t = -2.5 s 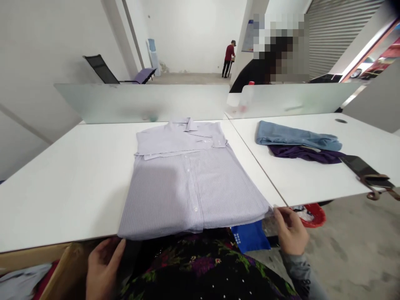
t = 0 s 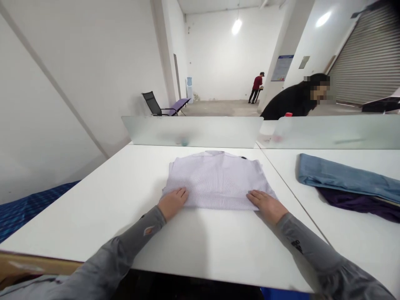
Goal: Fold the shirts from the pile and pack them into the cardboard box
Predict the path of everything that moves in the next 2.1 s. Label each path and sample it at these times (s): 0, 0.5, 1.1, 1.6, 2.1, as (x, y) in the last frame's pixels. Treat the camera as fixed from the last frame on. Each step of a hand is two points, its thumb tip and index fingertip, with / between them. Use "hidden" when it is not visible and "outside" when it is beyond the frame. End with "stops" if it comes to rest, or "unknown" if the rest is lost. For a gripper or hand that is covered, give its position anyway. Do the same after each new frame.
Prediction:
lavender striped shirt: (217, 182) (221, 205) (204, 200) (183, 202) (193, 207)
left hand: (180, 201)/(190, 197) (201, 217)/(205, 207) (210, 227)/(212, 209) (181, 242)/(181, 237) (160, 229)/(170, 224)

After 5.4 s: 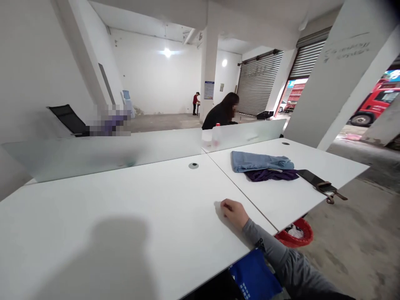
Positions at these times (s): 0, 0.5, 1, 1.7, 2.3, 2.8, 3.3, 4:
blue checked shirt: (261, 163) (257, 160) (264, 157) (184, 208) (168, 234) (189, 235) (180, 210) (169, 197)
right hand: (225, 208)/(222, 209) (272, 155)/(276, 160) (236, 147)/(234, 151) (217, 225)/(212, 200) (214, 222)/(210, 213) (246, 163)/(240, 160) unknown

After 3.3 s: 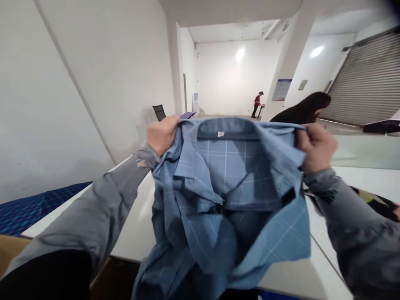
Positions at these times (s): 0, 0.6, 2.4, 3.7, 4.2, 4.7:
blue checked shirt: (225, 204) (216, 191) (231, 208) (233, 218) (221, 239) (219, 228)
left hand: (179, 119)/(178, 119) (202, 197)/(205, 180) (130, 173)/(133, 170) (202, 215)/(198, 219) (151, 210)/(150, 213) (162, 194)/(161, 195)

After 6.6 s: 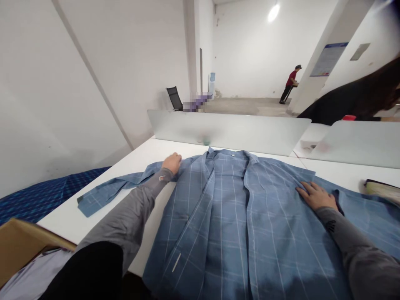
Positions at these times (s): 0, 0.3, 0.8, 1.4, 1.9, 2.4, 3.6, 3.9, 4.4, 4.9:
blue checked shirt: (238, 225) (239, 227) (233, 226) (234, 230) (230, 229) (229, 236) (221, 213) (218, 212) (227, 218) (235, 219)
left hand: (181, 162)/(180, 163) (193, 164)/(191, 167) (169, 168)/(170, 165) (164, 164)/(168, 163) (160, 150)/(160, 146) (182, 255)/(182, 234) (176, 167)/(176, 162) (173, 165)/(175, 160) (213, 176)/(210, 166) (225, 175)/(223, 166)
right hand: (298, 188)/(299, 183) (300, 186)/(306, 177) (194, 234)/(177, 225) (247, 287)/(230, 269) outside (244, 252)/(240, 240) (215, 149)/(216, 148) (219, 151)/(219, 153) (257, 171)/(256, 168) unknown

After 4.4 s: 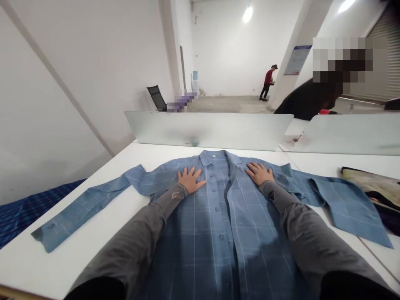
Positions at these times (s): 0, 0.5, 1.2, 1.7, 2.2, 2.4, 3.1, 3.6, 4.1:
blue checked shirt: (222, 221) (230, 220) (228, 222) (227, 221) (225, 219) (225, 219) (230, 227) (241, 241) (244, 251)
left hand: (203, 179)/(200, 168) (216, 175)/(213, 166) (216, 174)/(213, 166) (220, 167)/(223, 161) (218, 156)/(218, 156) (221, 158)/(222, 158) (228, 174)/(226, 168) (237, 268)/(237, 265) outside

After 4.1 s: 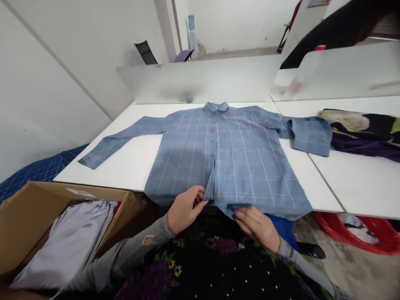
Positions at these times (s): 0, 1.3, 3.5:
left hand: (206, 202)/(205, 194) (165, 199)/(165, 204) (229, 160)/(229, 148)
right hand: (238, 222)/(227, 214) (212, 212)/(211, 218) (233, 47)/(230, 54)

